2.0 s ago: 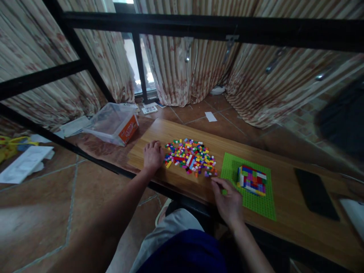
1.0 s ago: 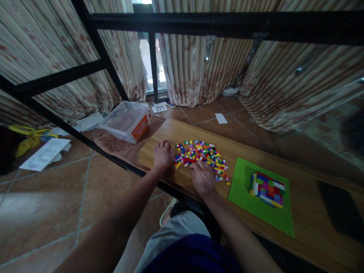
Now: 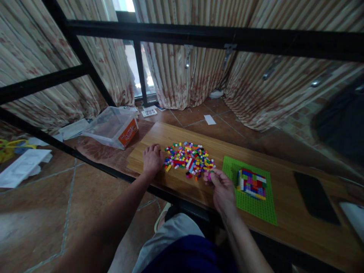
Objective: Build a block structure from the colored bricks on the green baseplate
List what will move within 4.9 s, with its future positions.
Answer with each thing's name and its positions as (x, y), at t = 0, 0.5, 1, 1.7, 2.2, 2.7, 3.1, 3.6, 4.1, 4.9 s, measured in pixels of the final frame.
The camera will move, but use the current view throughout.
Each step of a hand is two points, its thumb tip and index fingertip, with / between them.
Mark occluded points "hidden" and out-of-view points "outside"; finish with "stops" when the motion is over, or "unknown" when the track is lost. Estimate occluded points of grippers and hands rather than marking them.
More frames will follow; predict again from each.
right hand: (211, 172)/(210, 170) (203, 169)/(202, 167) (227, 177)/(224, 172) (264, 191)/(262, 190) (252, 180)/(246, 181) (249, 179)/(246, 182) (250, 184)/(243, 180) (252, 186)/(246, 179) (222, 172)/(216, 168) (207, 163)/(203, 164)

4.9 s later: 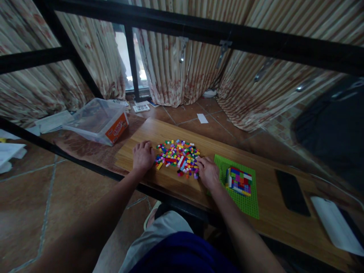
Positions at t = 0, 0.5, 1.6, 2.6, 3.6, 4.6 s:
small yellow brick: hidden hidden hidden (200, 169) (208, 205) (180, 181)
left hand: (152, 149)/(152, 145) (152, 149)/(152, 145) (152, 149)/(152, 145) (148, 146)/(149, 143) (213, 211)/(207, 211) (184, 184)/(178, 186)
right hand: (198, 161)/(194, 162) (199, 161)/(194, 162) (204, 162)/(201, 161) (203, 170)/(203, 168) (214, 208)/(211, 207) (232, 176)/(226, 178)

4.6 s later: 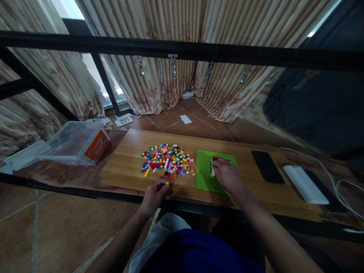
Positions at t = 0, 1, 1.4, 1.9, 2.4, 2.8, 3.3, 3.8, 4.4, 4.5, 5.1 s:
small yellow brick: (167, 183) (168, 181) (176, 183) (181, 191) (169, 180) hidden hidden hidden hidden hidden hidden
small red brick: hidden hidden hidden hidden hidden hidden hidden (185, 177) (180, 185) (180, 181) hidden
left hand: (172, 185)/(168, 188) (173, 183)/(171, 185) (179, 185)/(179, 186) (184, 191)/(182, 195) (170, 182)/(171, 184) (157, 173)/(159, 168) (157, 165)/(158, 163) (186, 179)/(186, 183) (170, 179)/(172, 181) (166, 176)/(168, 172) (163, 178)/(166, 170)
right hand: (215, 166)/(211, 169) (217, 171)/(212, 169) (187, 187)/(185, 182) (183, 193)/(182, 194) (180, 183)/(179, 183) (182, 176)/(179, 172) (186, 178)/(180, 177) (196, 183)/(191, 178) (184, 185)/(179, 182) (185, 181)/(180, 175) (169, 167)/(165, 159)

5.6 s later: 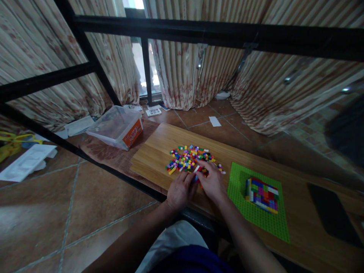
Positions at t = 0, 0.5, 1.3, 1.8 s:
white and red brick stack: (197, 169) (204, 173) (222, 206) (216, 236)
light blue brick: hidden (203, 180) (228, 220) (276, 230)
left hand: (196, 184)/(196, 176) (195, 181)/(195, 172) (228, 217)/(221, 212) (222, 248)/(212, 246)
right hand: (199, 171)/(195, 162) (208, 171)/(209, 166) (230, 219)/(226, 215) (289, 236)/(283, 232)

